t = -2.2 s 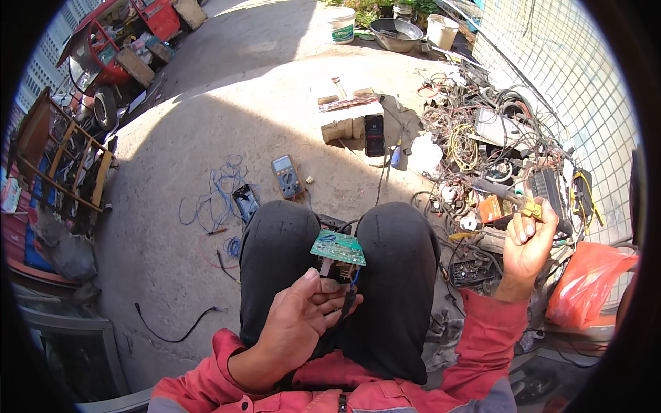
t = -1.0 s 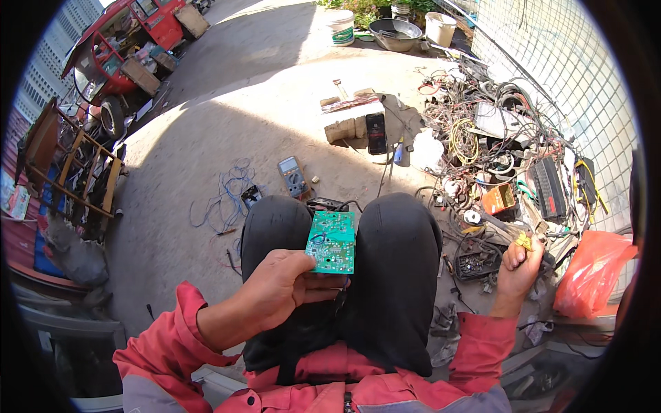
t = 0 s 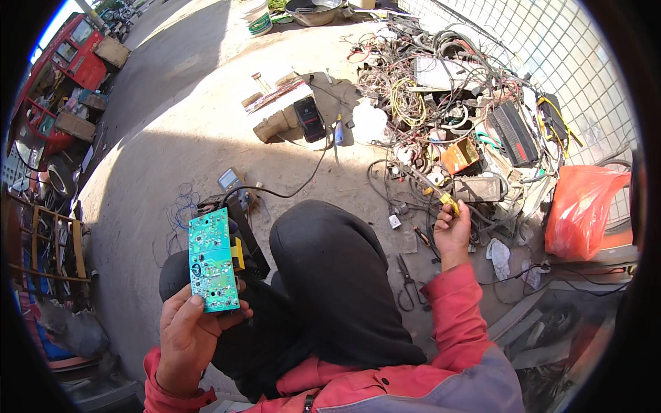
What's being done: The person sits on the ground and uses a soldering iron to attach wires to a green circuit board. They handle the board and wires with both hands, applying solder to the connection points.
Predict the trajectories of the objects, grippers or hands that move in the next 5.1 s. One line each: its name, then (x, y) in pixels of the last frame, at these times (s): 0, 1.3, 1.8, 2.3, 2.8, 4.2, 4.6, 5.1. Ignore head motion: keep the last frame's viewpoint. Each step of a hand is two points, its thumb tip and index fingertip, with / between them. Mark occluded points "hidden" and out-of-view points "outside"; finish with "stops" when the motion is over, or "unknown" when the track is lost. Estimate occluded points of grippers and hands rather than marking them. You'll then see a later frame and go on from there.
green circuit board: (213, 259) (188, 229) (194, 238) (196, 233) (202, 249) (195, 276) (197, 274) (249, 276)
yellow-handled soldering iron: (445, 199) (362, 201) (355, 193) (355, 193) (355, 193) (366, 205) (368, 202) (413, 201)
left hand: (196, 294)/(222, 273) (163, 258)/(205, 254) (167, 260)/(206, 267) (167, 247)/(205, 263) (168, 265)/(210, 281) (175, 313)/(212, 292) (177, 315)/(212, 291) (232, 312)/(262, 292)
right hand: (461, 200)/(452, 202) (378, 199)/(369, 204) (321, 128)/(322, 137) (317, 104)/(317, 111) (355, 143)/(354, 150) (380, 218)/(375, 216) (383, 213)/(379, 214) (429, 206)/(425, 214)

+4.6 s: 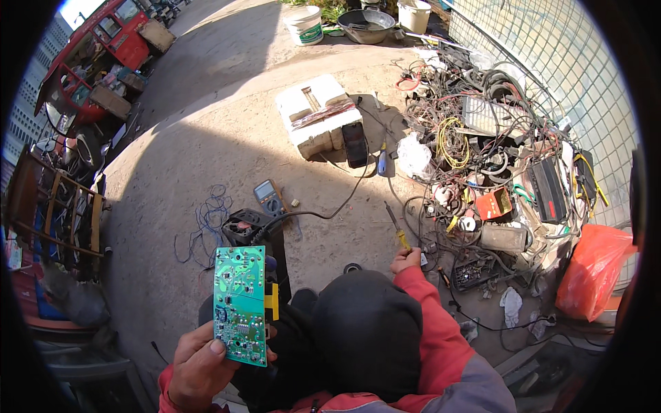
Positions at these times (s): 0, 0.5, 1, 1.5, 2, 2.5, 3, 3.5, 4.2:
green circuit board: (241, 304) (292, 311) (306, 314) (318, 328) stops
yellow-handled soldering iron: (401, 236) (447, 247) (467, 260) (474, 267) (478, 264) (488, 265) (500, 262) (501, 265) (496, 268)
left hand: (218, 343)/(252, 319) (273, 344)/(300, 325) (293, 344)/(315, 327) (303, 354)/(327, 342) (302, 354)/(328, 343) (289, 352)/(326, 346) (324, 381)/(337, 365) (332, 377)/(346, 374) (334, 374)/(344, 370)
right hand: (411, 246)/(408, 247) (458, 250)/(453, 257) (482, 265)/(475, 269) (486, 269)/(478, 274) (490, 269)/(480, 272) (501, 269)/(490, 271) (509, 267)/(498, 263) stops

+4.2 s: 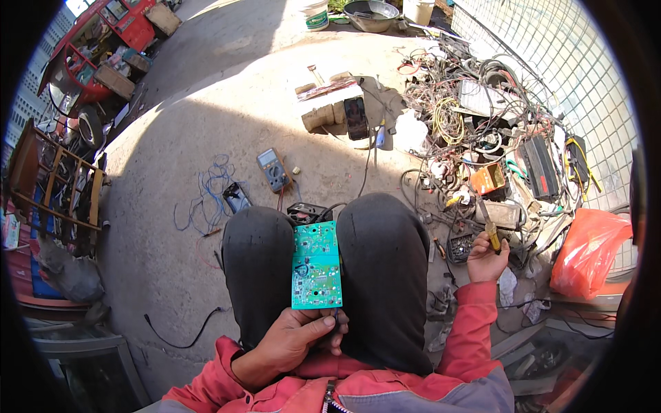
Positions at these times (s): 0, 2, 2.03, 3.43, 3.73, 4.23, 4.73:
green circuit board: (316, 265) (303, 265) stops
yellow-handled soldering iron: (491, 229) (414, 235) stops
left hand: (332, 320)/(343, 317) (316, 316)/(325, 315) (315, 316)/(324, 316) (319, 317)/(328, 318) (320, 317)/(329, 317) (320, 318)/(329, 316) (314, 316)/(323, 316)
right hand: (505, 238)/(489, 228) (415, 236)/(416, 234) (415, 236)/(416, 234) (420, 236)/(418, 234) stops

